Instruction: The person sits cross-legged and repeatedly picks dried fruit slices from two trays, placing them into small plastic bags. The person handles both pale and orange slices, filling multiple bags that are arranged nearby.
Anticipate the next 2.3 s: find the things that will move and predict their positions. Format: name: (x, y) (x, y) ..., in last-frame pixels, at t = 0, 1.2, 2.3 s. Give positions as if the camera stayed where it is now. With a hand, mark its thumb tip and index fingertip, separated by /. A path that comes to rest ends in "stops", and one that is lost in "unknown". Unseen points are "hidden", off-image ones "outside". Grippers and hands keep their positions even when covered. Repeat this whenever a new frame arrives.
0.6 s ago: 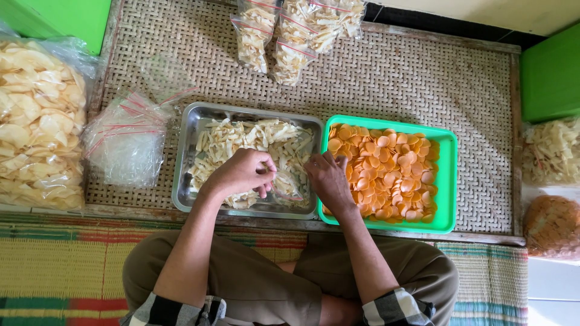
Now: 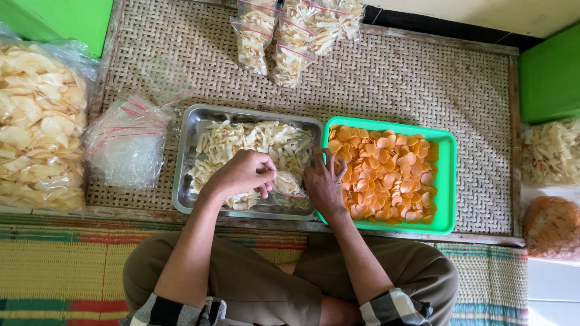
right hand: (304, 176)/(309, 175) (283, 197)/(282, 183) (295, 205)/(296, 209)

